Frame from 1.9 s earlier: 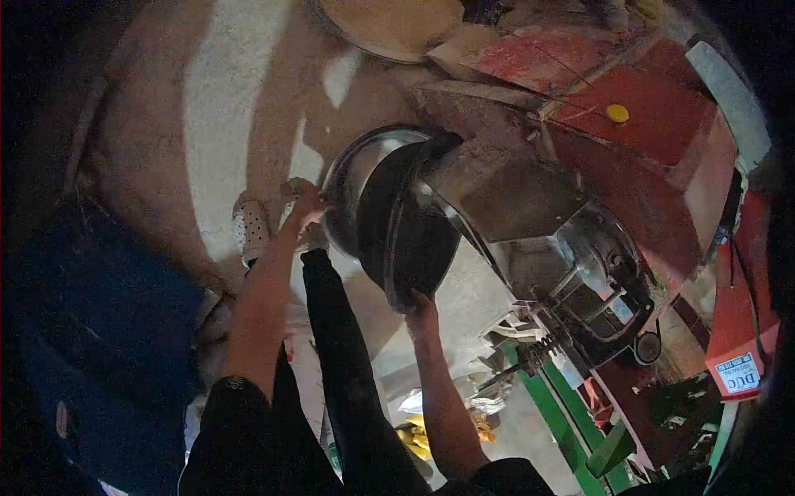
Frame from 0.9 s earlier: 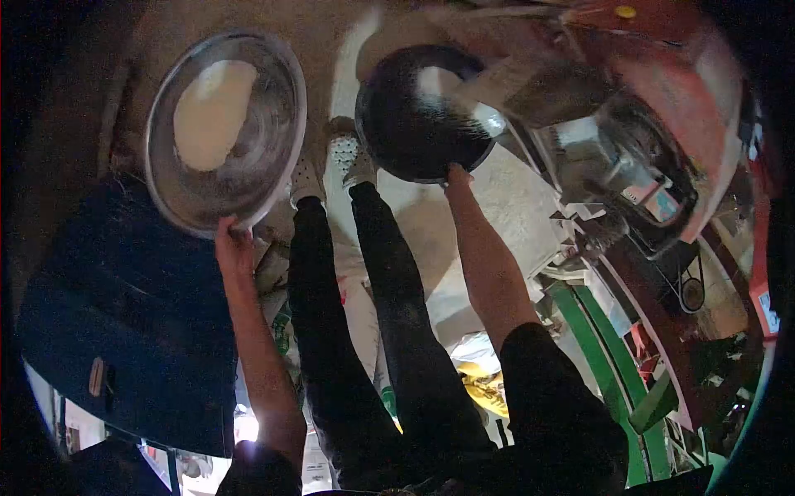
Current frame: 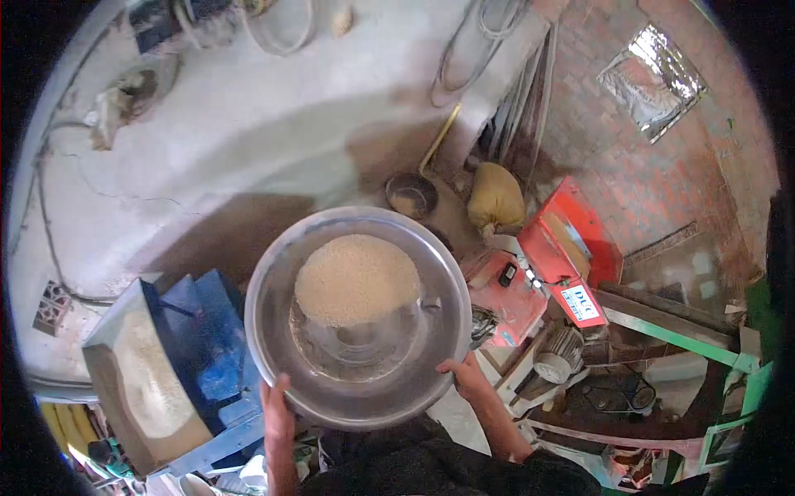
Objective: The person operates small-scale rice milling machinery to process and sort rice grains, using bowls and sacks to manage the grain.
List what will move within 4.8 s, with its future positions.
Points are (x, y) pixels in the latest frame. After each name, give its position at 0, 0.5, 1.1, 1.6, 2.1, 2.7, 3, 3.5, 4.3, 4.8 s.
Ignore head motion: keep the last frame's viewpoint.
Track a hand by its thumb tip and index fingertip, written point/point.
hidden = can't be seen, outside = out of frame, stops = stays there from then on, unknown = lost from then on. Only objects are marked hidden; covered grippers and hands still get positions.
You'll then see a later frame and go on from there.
stainless steel basin: (358, 317) (138, 404) (88, 434) (75, 403) (74, 400) (96, 368) (278, 314) (407, 349) (424, 350) (420, 352)
black plastic basin: (418, 354) (419, 354) (419, 354) (419, 354) (419, 354) (419, 354) (419, 354) (419, 354) (393, 342) (350, 331)
right hand: (440, 364)/(439, 347) (224, 406)/(220, 385) (145, 428)/(139, 406) (125, 442)/(136, 430) (138, 455)/(165, 417) (164, 412)/(169, 401) (328, 332)/(331, 325) (425, 385)/(423, 386) (436, 383)/(438, 382) (427, 382)/(430, 381)

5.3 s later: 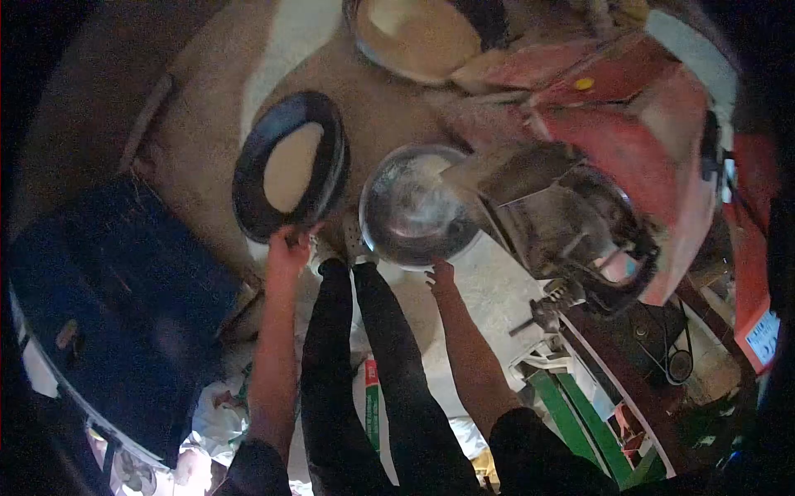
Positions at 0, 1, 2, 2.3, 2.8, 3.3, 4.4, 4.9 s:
black plastic basin: (291, 167) hidden hidden hidden hidden hidden hidden (372, 215)

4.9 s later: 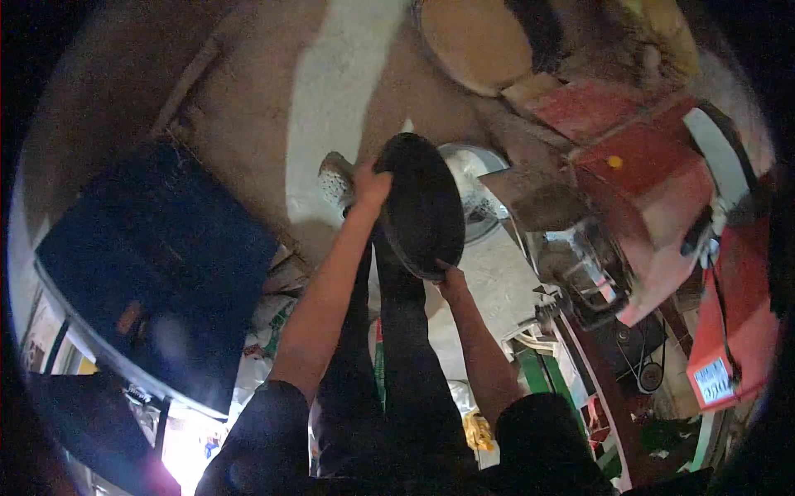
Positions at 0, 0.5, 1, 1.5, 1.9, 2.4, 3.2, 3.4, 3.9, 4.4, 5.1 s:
stainless steel basin: (478, 192) (450, 170) (416, 175) (315, 132) (316, 172) (401, 328) hidden hidden hidden hidden hidden
black plastic basin: (420, 207) (461, 232) (466, 215) (457, 196) (457, 210) stops
left hand: (386, 174)/(384, 155) (424, 175)/(411, 164) (366, 169)/(362, 165) (281, 188)/(276, 185) (290, 255)/(293, 248) (323, 429)/(317, 417) unknown
right hand: (436, 261)/(437, 259) (453, 287)/(450, 282) (459, 271)/(454, 265) (445, 233)/(441, 229) (445, 234)/(440, 237) (537, 385)/(496, 342) unknown

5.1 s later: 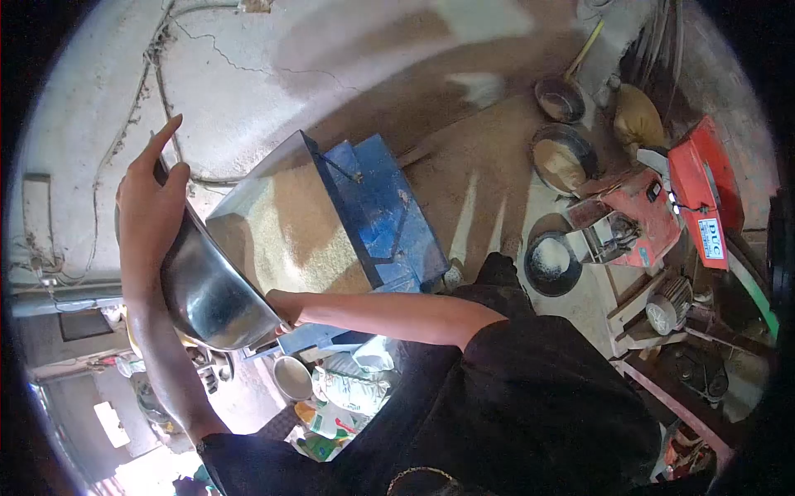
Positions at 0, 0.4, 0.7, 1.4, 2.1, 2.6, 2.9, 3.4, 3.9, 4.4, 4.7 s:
stainless steel basin: (211, 275) (197, 245) (168, 251) (298, 131) (512, 168) (503, 162) (497, 175) (479, 170) (492, 167) (498, 171) (508, 174)
left hand: (171, 170)/(174, 121) (129, 223)/(115, 191) (86, 317)/(62, 306) (291, 241)/(281, 217) (293, 222)/(288, 215) (217, 238)/(242, 219) (289, 244)/(285, 255) (294, 240)/(307, 233) (215, 223)/(238, 205) (243, 225)/(252, 222) (257, 239)/(252, 228)
right hand: (261, 325)/(268, 325) (259, 306)/(269, 300) (259, 248)/(263, 251) (416, 170)/(413, 165) (558, 236)/(559, 236) (549, 229)/(551, 227) (549, 244)/(550, 238) (530, 230)/(534, 228) (541, 231)/(543, 228) (542, 235)/(545, 234) (549, 239)/(553, 238)

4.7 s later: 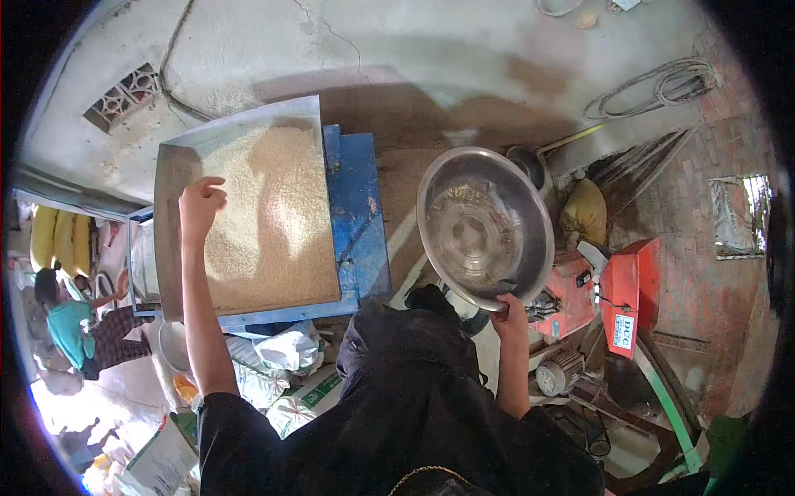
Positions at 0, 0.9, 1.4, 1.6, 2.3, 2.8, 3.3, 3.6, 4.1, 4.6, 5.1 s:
stainless steel basin: (486, 228) (480, 231) (483, 238) (482, 237) (467, 236) (459, 230) (457, 227) (460, 231) stops
left hand: (221, 193)/(220, 178) (314, 226)/(315, 182) (254, 196)/(251, 181) (227, 186)/(241, 178) (232, 239)/(218, 255) (270, 219)/(268, 227) (170, 178)/(212, 156) (144, 166)/(193, 138) (247, 185)/(228, 187) (269, 213)/(264, 212) (195, 170)/(221, 157)
right hand: (501, 296)/(504, 295) (497, 298)/(498, 295) (498, 305)/(500, 302) (497, 303)/(499, 300) (489, 302)/(492, 300) (481, 293)/(481, 292) stops

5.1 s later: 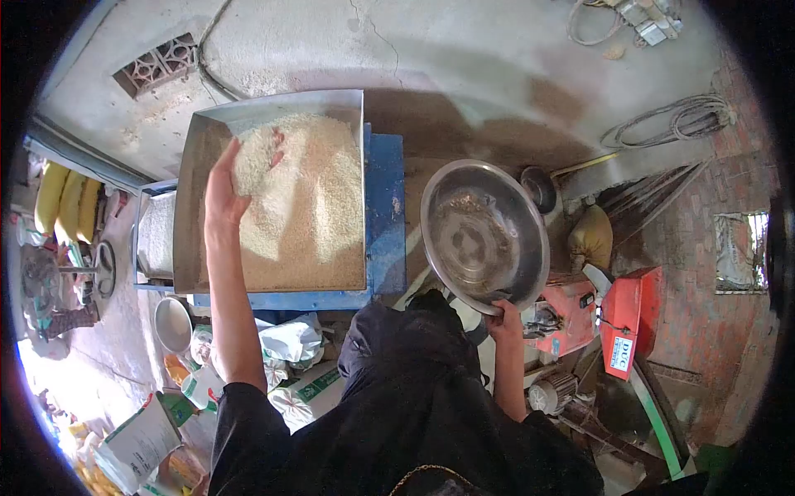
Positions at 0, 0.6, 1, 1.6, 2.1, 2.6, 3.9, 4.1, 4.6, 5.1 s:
stainless steel basin: (484, 237) (486, 237) (489, 242) (489, 241) (490, 242) (494, 245) (492, 267) (489, 246) (403, 160) (431, 277)
left hand: (239, 139)/(266, 131) (237, 136)/(257, 140) (277, 163)/(277, 170) (256, 159)/(271, 155) (220, 113)/(256, 100) (259, 156)/(260, 154) (282, 226)/(263, 199) (298, 235)/(270, 202) (245, 467)/(254, 344) outside
right hand: (497, 300)/(498, 299) (497, 300)/(498, 300) (498, 304)/(499, 305) (497, 304)/(498, 303) (500, 305)/(500, 304) (502, 307)/(503, 307) (518, 324)/(515, 320) (527, 305)/(525, 302) (542, 259)/(534, 228) (525, 287)/(512, 263)

